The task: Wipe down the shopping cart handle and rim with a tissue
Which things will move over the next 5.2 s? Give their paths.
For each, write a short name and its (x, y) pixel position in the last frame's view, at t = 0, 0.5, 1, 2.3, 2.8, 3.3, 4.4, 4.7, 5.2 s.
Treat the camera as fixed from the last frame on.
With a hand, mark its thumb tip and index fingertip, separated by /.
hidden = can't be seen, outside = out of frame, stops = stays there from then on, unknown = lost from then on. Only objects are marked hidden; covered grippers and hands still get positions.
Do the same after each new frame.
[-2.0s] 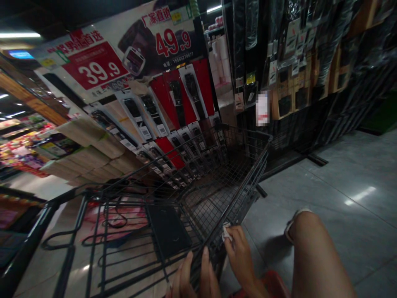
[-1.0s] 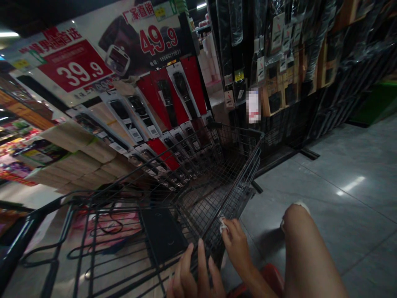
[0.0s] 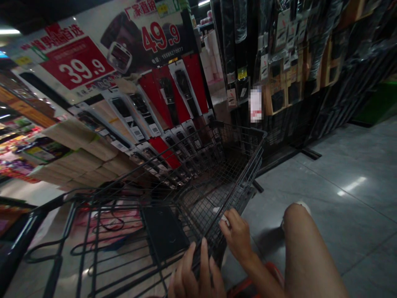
crumpled white tissue: (225, 219) (229, 215) (229, 212) (235, 203) (235, 202) (249, 200) (242, 195) (246, 194) (245, 184)
left hand: (206, 254)/(203, 243) (206, 256)/(203, 243) (206, 257)/(204, 244) (206, 256)/(205, 245) (204, 253)/(204, 241) (205, 258)/(205, 245) (205, 258)/(204, 245) (209, 263)/(200, 243) (221, 237)/(216, 217)
right hand: (223, 218)/(221, 220) (230, 217)/(229, 221) (228, 212)/(224, 210) (232, 204)/(230, 198) (236, 202)/(232, 197) (248, 204)/(246, 197) (242, 199)/(239, 190) (247, 194)/(244, 190) (245, 183)/(241, 180)

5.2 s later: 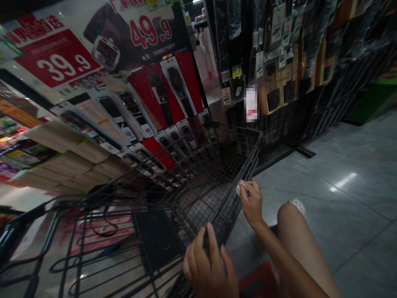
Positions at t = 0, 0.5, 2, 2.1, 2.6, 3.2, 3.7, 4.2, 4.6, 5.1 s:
crumpled white tissue: (241, 187) (241, 189) (243, 182) (243, 182) (244, 192) (244, 188) (238, 195) (240, 197) (236, 207) (230, 214)
left hand: (216, 246)/(210, 225) (214, 242)/(209, 223) (211, 238)/(209, 221) (211, 239)/(210, 222) (211, 245)/(211, 227) (210, 245)/(210, 227) (210, 244)/(210, 226) (211, 249)/(211, 229) (211, 246)/(210, 228) (210, 258)/(207, 233)
right hand: (241, 186)/(237, 182) (238, 188)/(235, 184) (242, 182)/(239, 179) (243, 183)/(239, 179) (242, 188)/(241, 187) (246, 186)/(246, 184) (235, 192)/(236, 190) (240, 197)/(242, 195) (231, 206)/(232, 204) (225, 212)/(227, 210)

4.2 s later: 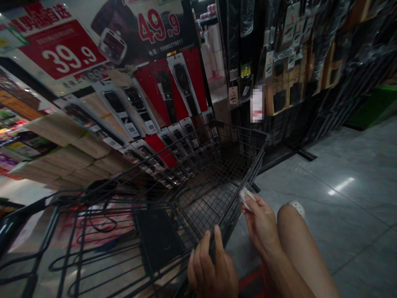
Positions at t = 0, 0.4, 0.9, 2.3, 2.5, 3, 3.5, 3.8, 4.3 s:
crumpled white tissue: (246, 197) (240, 207) (234, 214) (226, 239) (228, 238) (228, 234) (227, 235) (226, 235) (234, 234)
left hand: (216, 248)/(217, 228) (216, 246)/(215, 227) (215, 257)/(213, 232) outside/(188, 272) outside/(188, 271) (187, 293)/(189, 269) (187, 292)/(189, 268) (186, 295)/(188, 267) (192, 291)/(189, 264)
right hand: (246, 197)/(247, 195) (235, 206)/(236, 204) (230, 211)/(231, 210) (225, 242)/(227, 235) (224, 235)/(230, 231) (227, 234)/(229, 228) (224, 234)/(227, 229) (222, 233)/(227, 229) (234, 237)/(237, 232)

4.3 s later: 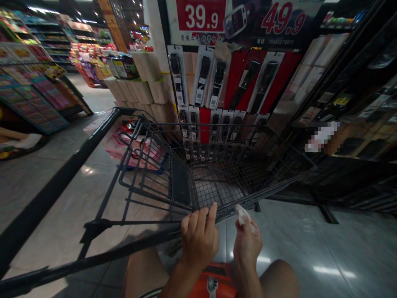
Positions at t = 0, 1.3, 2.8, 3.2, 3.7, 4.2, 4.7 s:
crumpled white tissue: (243, 215) (226, 213) (218, 217) (220, 217) (203, 222) (211, 221) (211, 222)
left hand: (210, 221)/(215, 205) (209, 217)/(213, 204) (192, 221)/(197, 209) (189, 225)/(197, 210) stops
right hand: (243, 216)/(244, 216) (229, 213)/(228, 213) (219, 219)/(217, 211) (220, 220)/(219, 214) (205, 220)/(204, 219) (214, 221)/(212, 216) (214, 222)/(214, 220)

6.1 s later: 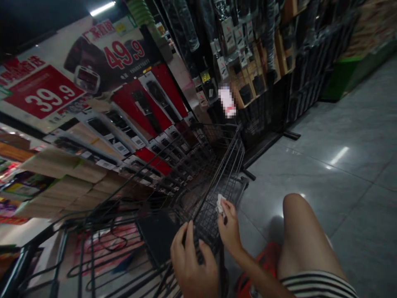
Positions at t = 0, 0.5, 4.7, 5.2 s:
crumpled white tissue: (221, 204) (219, 201) (249, 161) (239, 187)
left hand: (198, 241)/(192, 223) (206, 210)/(200, 194) (211, 242)/(206, 225) (226, 217)/(218, 199)
right hand: (221, 216)/(219, 202) (222, 206)/(215, 201) (243, 159)/(248, 160) (237, 189)/(238, 189)

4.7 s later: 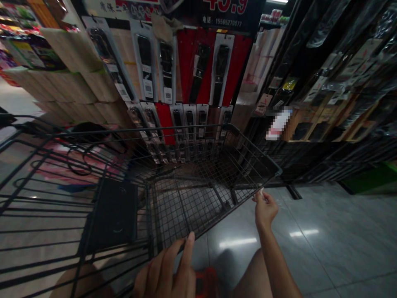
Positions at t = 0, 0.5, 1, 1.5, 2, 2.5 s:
crumpled white tissue: (259, 195) (235, 212) (238, 215) (237, 208) (227, 218) (252, 198)
left hand: (183, 257)/(192, 236) (219, 245)/(223, 219) (214, 236)/(223, 214) (217, 235)/(226, 211) stops
right hand: (257, 189)/(258, 191) (232, 213)/(232, 213) (239, 214)/(237, 213) (237, 213)/(234, 208) (226, 221)/(224, 218) (252, 199)/(252, 194)

